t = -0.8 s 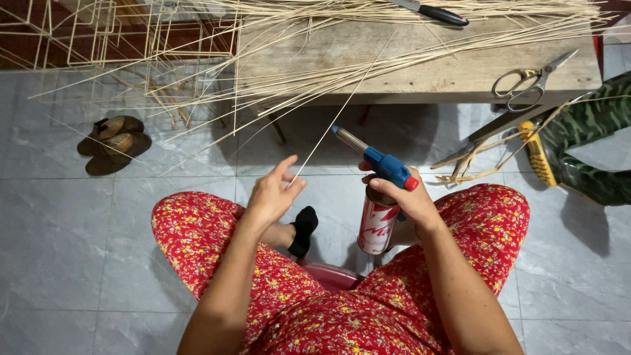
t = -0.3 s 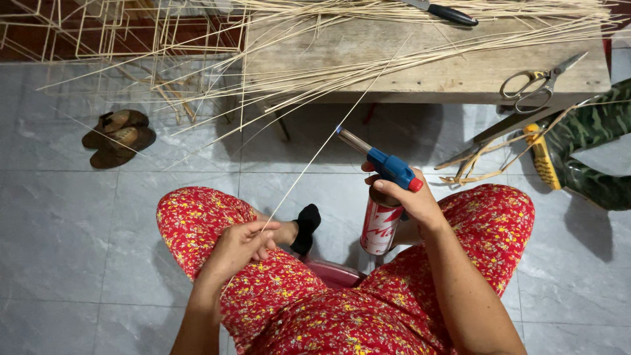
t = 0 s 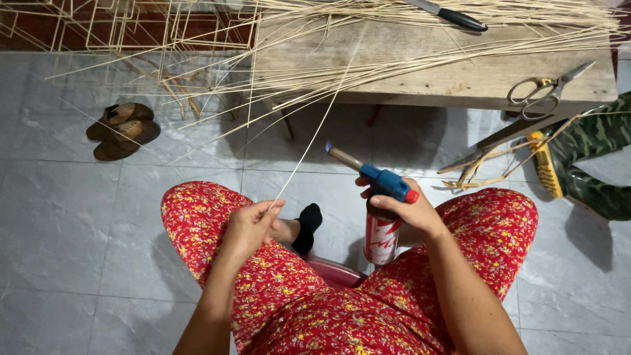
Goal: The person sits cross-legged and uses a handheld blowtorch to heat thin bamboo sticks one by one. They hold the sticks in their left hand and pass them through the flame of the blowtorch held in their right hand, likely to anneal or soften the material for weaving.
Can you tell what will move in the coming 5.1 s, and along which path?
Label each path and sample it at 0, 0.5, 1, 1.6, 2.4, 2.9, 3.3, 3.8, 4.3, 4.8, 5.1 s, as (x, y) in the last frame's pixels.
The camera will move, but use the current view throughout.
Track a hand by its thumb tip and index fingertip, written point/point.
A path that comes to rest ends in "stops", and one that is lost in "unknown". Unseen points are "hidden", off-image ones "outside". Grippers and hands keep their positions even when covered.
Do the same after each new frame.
blue blowtorch on red and white gas canister: (384, 207) (385, 199) (382, 204) (385, 202) (384, 202) (390, 192) (388, 188) (387, 200) (376, 203) (371, 200) (369, 198)
thin bamboo stick: (273, 204) (282, 198) (282, 197) (283, 196) (282, 194) (293, 182) (289, 195) (271, 200) (271, 197) stops
left hand: (277, 212)/(282, 203) (283, 205)/(288, 195) (283, 204)/(288, 194) (285, 202)/(289, 192) (296, 185)/(300, 177) (308, 179)/(302, 157) (274, 220)/(273, 201) (268, 209)/(273, 199) (273, 201)/(274, 192) (265, 205)/(267, 197) (265, 204)/(268, 194)
right hand: (373, 200)/(365, 180) (375, 188)/(368, 170) (373, 196)/(366, 176) (374, 192)/(367, 174) (374, 193)/(367, 174) (383, 181)/(377, 163) (380, 176)/(376, 155) (382, 187)/(376, 166) (370, 190)/(360, 174) (365, 186)/(359, 168) (361, 183)/(354, 168)

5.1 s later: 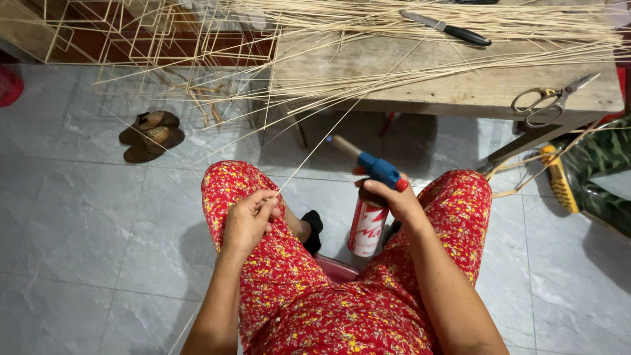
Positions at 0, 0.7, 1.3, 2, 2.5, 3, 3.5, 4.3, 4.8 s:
blue blowtorch on red and white gas canister: (373, 197) (371, 200) (367, 207) (376, 199) (389, 197) (402, 200) (393, 199) (387, 190) (388, 189)
thin bamboo stick: (277, 193) (277, 196) (277, 199) (268, 191) (277, 164) (304, 168) (299, 180) stops
left hand: (274, 201)/(278, 193) (275, 203)/(278, 195) (278, 201)/(280, 194) (273, 192)/(277, 183) (290, 154)/(294, 139) (331, 148)/(326, 129) (286, 196)/(288, 189) stops
right hand: (365, 182)/(359, 169) (367, 188)/(362, 171) (360, 199)/(353, 179) (376, 186)/(369, 171) (390, 187)/(382, 168) (405, 190)/(398, 171) (394, 186)/(388, 170) (386, 174)/(383, 159) (388, 173)/(386, 156)

